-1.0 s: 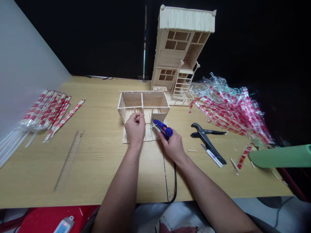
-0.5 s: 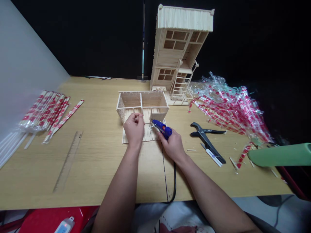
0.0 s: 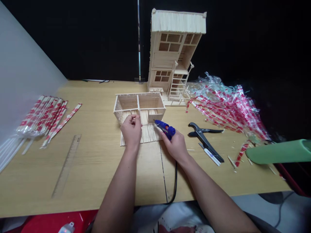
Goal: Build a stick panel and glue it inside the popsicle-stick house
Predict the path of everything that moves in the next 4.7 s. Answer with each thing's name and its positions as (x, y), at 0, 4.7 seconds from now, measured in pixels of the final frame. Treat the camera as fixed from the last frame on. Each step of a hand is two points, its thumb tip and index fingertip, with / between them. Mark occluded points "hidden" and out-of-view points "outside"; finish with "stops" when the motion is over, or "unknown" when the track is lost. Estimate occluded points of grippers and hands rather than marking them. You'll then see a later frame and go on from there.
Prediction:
blue hot glue gun: (166, 129) (193, 155)
right hand: (162, 132)/(162, 131) (197, 163)/(183, 161)

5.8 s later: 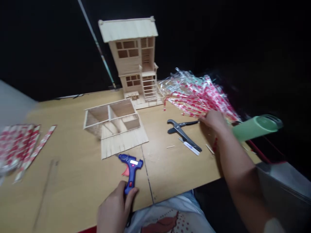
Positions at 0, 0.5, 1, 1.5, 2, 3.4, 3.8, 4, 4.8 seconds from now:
black cutting pliers: (182, 132) (182, 132) (182, 132) (182, 132) (182, 132) (182, 132) (182, 132) (182, 132) (178, 123)
short wooden stick piece: (199, 120) (200, 117) (139, 129) (138, 127) (131, 130) (120, 143) (131, 173) (143, 171) (162, 160)
left hand: (131, 188)/(128, 190) (121, 192)/(121, 194) (113, 189)/(114, 193) (113, 188)/(114, 192) (113, 188)/(114, 192) (105, 189)/(108, 186) (129, 174)/(130, 175) (138, 170)/(140, 170) (163, 160)/(164, 161)
right hand: (199, 117)/(205, 120) (198, 114)/(199, 116) (141, 127)/(141, 125) (140, 127)/(139, 125) (133, 130)/(131, 129) (119, 144)/(123, 142) (129, 178)/(131, 177) (159, 153)/(158, 147) (187, 134)/(182, 129)

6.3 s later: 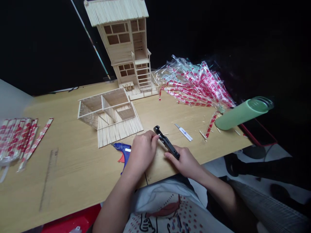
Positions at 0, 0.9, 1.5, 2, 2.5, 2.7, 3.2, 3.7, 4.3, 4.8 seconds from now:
black cutting pliers: (166, 142) (179, 112) stops
short wooden stick piece: (158, 136) (119, 142) (120, 122) (121, 121) stops
left hand: (157, 136)/(158, 143) (118, 144)/(118, 144) (107, 149)/(105, 145) (105, 154)/(106, 153) (112, 123)/(115, 123) (117, 121)/(119, 120) (122, 121)/(121, 120) stops
right hand: (165, 153)/(167, 155) (142, 126)/(143, 123) (119, 122)/(121, 122) (122, 120)/(121, 121) (121, 120)/(121, 120) (122, 120)/(121, 120) (123, 120)/(122, 120) (123, 119)/(125, 120) (124, 119)/(123, 119) (123, 120)/(122, 120)

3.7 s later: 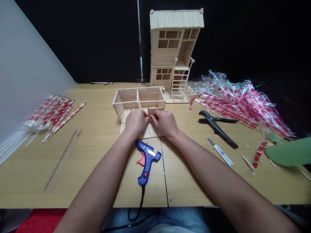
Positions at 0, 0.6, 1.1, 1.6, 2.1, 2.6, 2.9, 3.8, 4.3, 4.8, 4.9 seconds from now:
black cutting pliers: (216, 126) (216, 126) (216, 126) (216, 126) (216, 126) (219, 126) (217, 121) (216, 180) (219, 174) (224, 153) (234, 139)
short wooden stick piece: (149, 116) (149, 116) (149, 116) (149, 116) (151, 112) (171, 125) (181, 152) (202, 164) (205, 160) (213, 148) (216, 150)
left hand: (149, 117)/(147, 118) (148, 118)/(147, 118) (148, 118)/(147, 118) (149, 117)/(147, 117) (155, 112)/(152, 113) (172, 127)/(170, 128) (180, 154)/(180, 152) (200, 166)/(200, 171) (202, 162)/(201, 166) (213, 150)/(211, 154) (219, 151)/(214, 156)
right hand: (152, 116)/(152, 118) (152, 117)/(150, 117) (151, 117)/(149, 118) (152, 117)/(148, 116) (174, 114)/(175, 109) (216, 136)/(213, 116) (225, 130)/(221, 116) (212, 197)/(209, 198) (212, 187)/(216, 196) (217, 162)/(221, 169) (222, 147)/(227, 151)

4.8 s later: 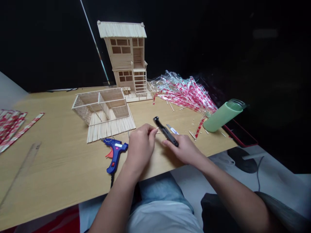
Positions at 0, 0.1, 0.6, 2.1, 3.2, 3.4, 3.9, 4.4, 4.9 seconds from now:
black cutting pliers: (166, 131) (173, 121) (175, 113) (181, 118) stops
short wooden stick piece: (157, 129) (157, 130) (137, 138) (113, 119) (113, 119) (114, 118) (116, 124) (117, 131) (120, 130)
left hand: (156, 131)/(157, 134) (158, 130)/(158, 134) (136, 138)/(140, 139) (89, 144)/(94, 144) (89, 145)/(94, 145) (89, 145)/(94, 145) (90, 144)/(93, 145) (88, 143)/(90, 143) (85, 144)/(89, 145)
right hand: (164, 139)/(170, 145) (169, 128)/(175, 131) (169, 117)/(177, 110) (117, 118)/(116, 118) (116, 117)/(117, 118) (116, 117)/(117, 118) (116, 120)/(117, 121) (123, 117)/(121, 116) (122, 130)/(122, 132)

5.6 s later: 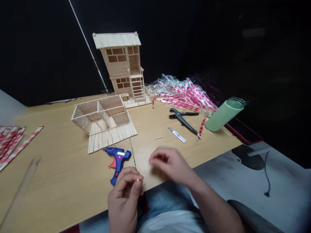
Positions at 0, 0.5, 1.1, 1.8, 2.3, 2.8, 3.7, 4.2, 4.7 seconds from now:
white craft knife: (178, 135) (176, 136) (147, 185) (149, 184) (146, 186) (144, 191) (141, 184) (144, 188) (145, 187)
short wooden stick piece: (139, 180) (157, 181) (136, 184) (140, 184) (138, 187) (136, 192) (133, 186) (136, 189) (136, 190)
left hand: (138, 179)/(140, 181) (159, 180)/(156, 183) (134, 186)/(139, 185) (139, 183)/(141, 189) (136, 186)/(138, 195) (134, 191)/(137, 198) (131, 188)/(131, 187) (135, 190)/(135, 194) (136, 188)/(136, 191)
right hand: (151, 156)/(153, 160) (177, 137)/(178, 138) (146, 190)/(144, 200) (148, 187)/(153, 198) (144, 191)/(149, 200) (141, 197)/(144, 207) (138, 189)/(141, 200) (141, 193)/(149, 203) (144, 193)/(151, 201)

